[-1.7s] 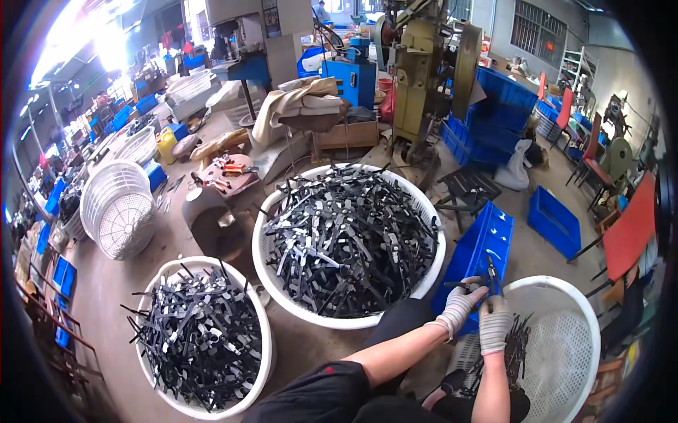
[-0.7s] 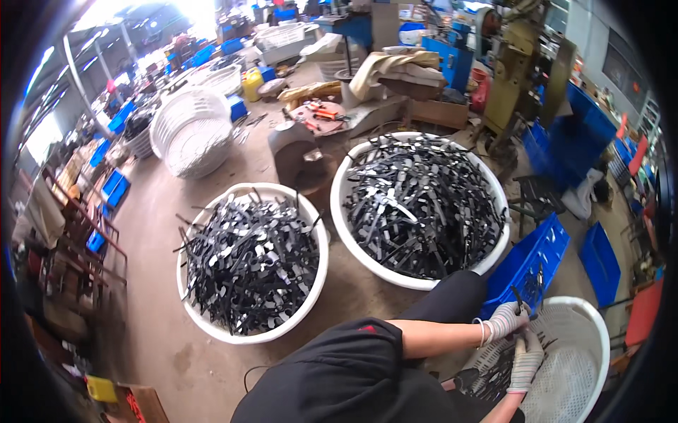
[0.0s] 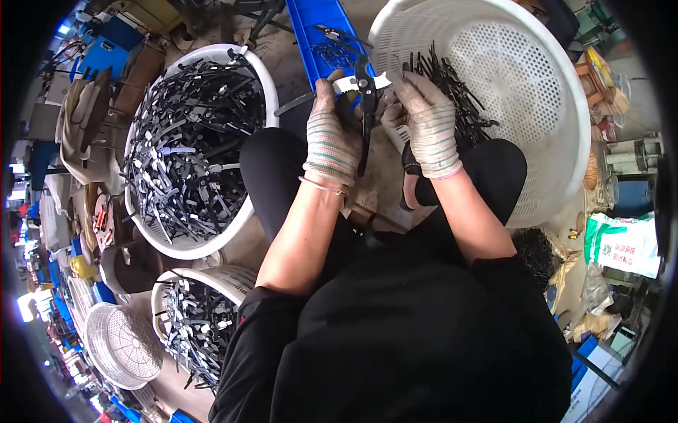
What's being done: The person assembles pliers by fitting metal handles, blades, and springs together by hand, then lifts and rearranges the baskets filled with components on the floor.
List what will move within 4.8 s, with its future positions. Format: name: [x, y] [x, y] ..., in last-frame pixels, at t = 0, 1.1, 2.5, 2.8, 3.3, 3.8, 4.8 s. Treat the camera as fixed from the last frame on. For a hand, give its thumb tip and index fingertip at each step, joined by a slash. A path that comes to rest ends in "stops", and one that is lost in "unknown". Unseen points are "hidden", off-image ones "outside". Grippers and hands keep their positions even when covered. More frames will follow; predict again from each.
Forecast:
black shears with silver blade: [363, 87] [358, 109] hidden hidden hidden hidden hidden
left hand: [317, 82]/[342, 75] [337, 87]/[358, 90] [191, 102]/[208, 89] [301, 60]/[308, 59] [334, 77]/[337, 79] [382, 93]/[375, 83] [396, 80]/[401, 84]
right hand: [400, 79]/[390, 81] [374, 112]/[361, 104] [436, 82]/[427, 66] [469, 64]/[458, 59] [484, 120]/[487, 122] [498, 104]/[498, 103] [434, 102]/[422, 103]

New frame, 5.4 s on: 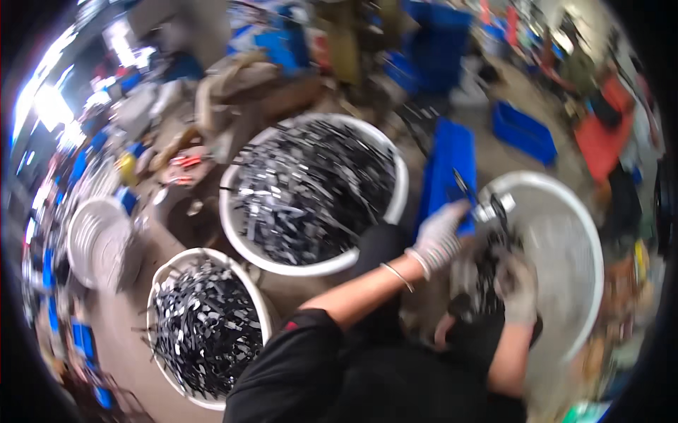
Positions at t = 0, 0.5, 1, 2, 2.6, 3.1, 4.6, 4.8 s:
black shears with silver blade: [495, 210] [479, 202] [483, 217] [430, 182] [422, 180] [425, 184] [427, 197] [424, 198]
left hand: [467, 235]/[466, 202] [470, 219]/[463, 208] [473, 219]/[469, 224] [418, 179]/[422, 177] [409, 178]/[415, 175] [412, 180]/[418, 177] [414, 188]/[423, 188] [412, 190]/[419, 191]
right hand: [510, 255]/[500, 256] [499, 253]/[489, 253] [505, 261]/[494, 261] [478, 194]/[477, 194] [447, 183]/[448, 181] [462, 178]/[468, 178] [465, 175]/[464, 177] [467, 174]/[467, 174]

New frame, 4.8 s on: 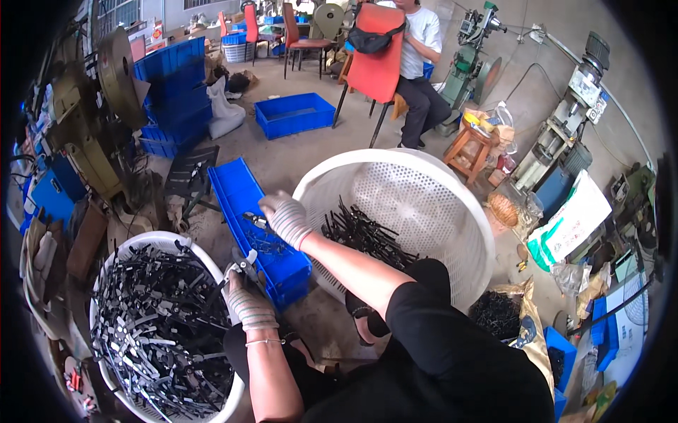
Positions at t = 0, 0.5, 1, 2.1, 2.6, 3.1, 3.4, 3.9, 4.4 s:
white perforated basket with a few black parts: [397, 224] [397, 224] [397, 224] [402, 220] [412, 216] [412, 211] [412, 212] [417, 215] [418, 218]
black shears with silver blade: [245, 265] [233, 264] [237, 265] [273, 259] [267, 251] [265, 261] stops
left hand: [229, 269]/[236, 262] [220, 268]/[224, 262] [228, 264]/[234, 257] [258, 258]/[265, 256] [249, 252]/[261, 251] [250, 261]/[254, 257] stops
right hand: [264, 208]/[265, 208] [301, 224]/[303, 226] [369, 221]/[365, 219] [453, 141]/[452, 139] [474, 153]/[482, 150] [487, 168]/[490, 170] [492, 180]/[496, 180] [496, 185]/[498, 185] [501, 191]/[499, 186]

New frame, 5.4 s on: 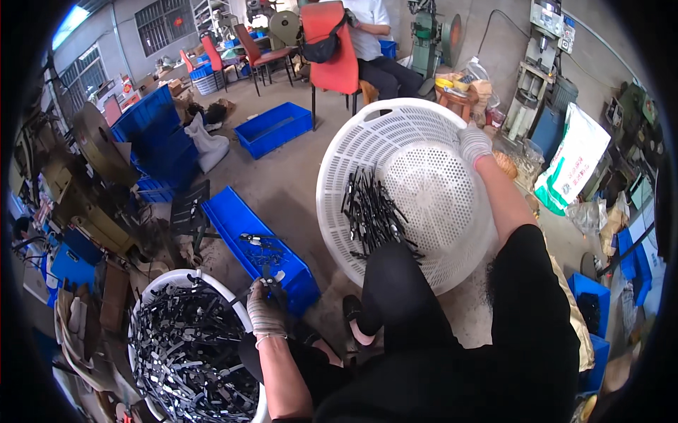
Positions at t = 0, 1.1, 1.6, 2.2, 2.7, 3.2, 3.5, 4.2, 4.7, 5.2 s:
white perforated basket with a few black parts: [408, 196] [422, 194] [428, 195] [442, 220] [447, 215] [446, 214] [439, 219] [435, 229] [444, 229] [438, 221]
black shears with silver blade: [269, 282] [293, 281] [292, 281] [336, 263] [370, 235] [374, 240] [368, 258] [362, 263] [336, 247] [290, 246]
left hand: [259, 282]/[264, 279] [279, 279]/[282, 279] [275, 278]/[285, 275] [322, 256]/[332, 255] [366, 228]/[371, 231] [367, 230]/[373, 234] [361, 247]/[366, 252] [351, 255]/[361, 261] [313, 244]/[324, 246] [265, 249]/[281, 242]
right hand: [468, 142]/[467, 138] [485, 148]/[485, 145] [496, 155]/[498, 153] [519, 205]/[521, 205] [520, 212]/[521, 212] [518, 214]/[519, 214] [515, 206]/[516, 206] [511, 218]/[511, 216] [503, 200]/[504, 200] [322, 205]/[317, 205]

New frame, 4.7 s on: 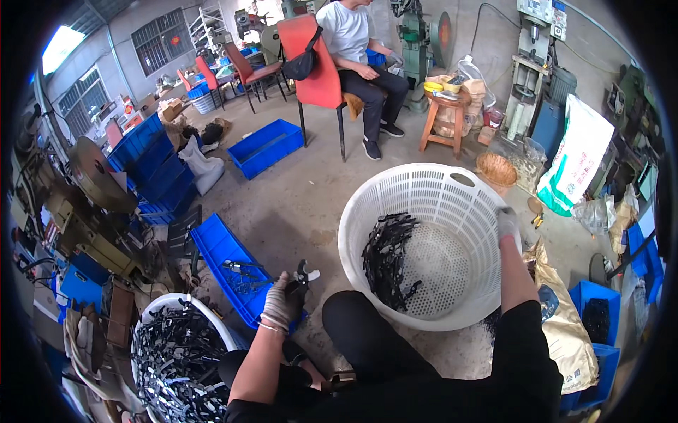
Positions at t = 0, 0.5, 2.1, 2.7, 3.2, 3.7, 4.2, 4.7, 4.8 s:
white perforated basket with a few black parts: [426, 245] [413, 241] stops
black shears with silver blade: [302, 278] [255, 280] [243, 278] [254, 289] [258, 293] [244, 283] hidden hidden hidden
left hand: [279, 277]/[290, 278] [231, 284]/[246, 277] [218, 284]/[233, 274] [236, 283]/[250, 277] [244, 279]/[255, 278] [216, 289]/[227, 281] [142, 347]/[151, 336] [186, 368]/[187, 363] [187, 381]/[188, 377]
right hand: [487, 209]/[489, 208] [275, 242]/[273, 242] [246, 272]/[246, 269] [259, 285]/[247, 281] [263, 288]/[262, 284] [264, 299]/[267, 302] [276, 287]/[277, 287] [280, 257]/[278, 256] [273, 264]/[270, 263]

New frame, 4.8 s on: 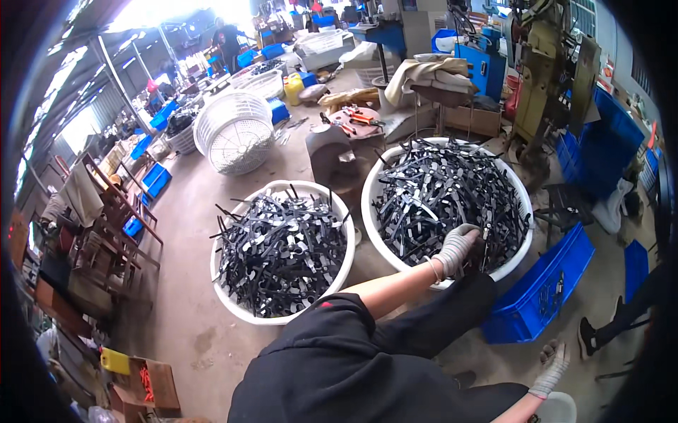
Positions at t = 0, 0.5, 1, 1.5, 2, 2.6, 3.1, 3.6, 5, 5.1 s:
white perforated basket with a few black parts: [559, 408] [559, 408] outside outside outside outside hidden outside stops
long blue plastic crate: [539, 288] [539, 288] [539, 288] [539, 288] [539, 288] [539, 288] [539, 288] [549, 291] [600, 315] [600, 312]
left hand: [477, 230]/[479, 230] [469, 251]/[470, 249] [552, 309]/[554, 305] [515, 410]/[514, 399] [541, 414]/[539, 409] [578, 396]/[577, 392] [579, 346]/[583, 342] [534, 287]/[526, 294] [595, 318]/[585, 317] [589, 316]/[581, 312]
right hand: [561, 342]/[561, 336] [566, 355]/[565, 348] outside outside unknown

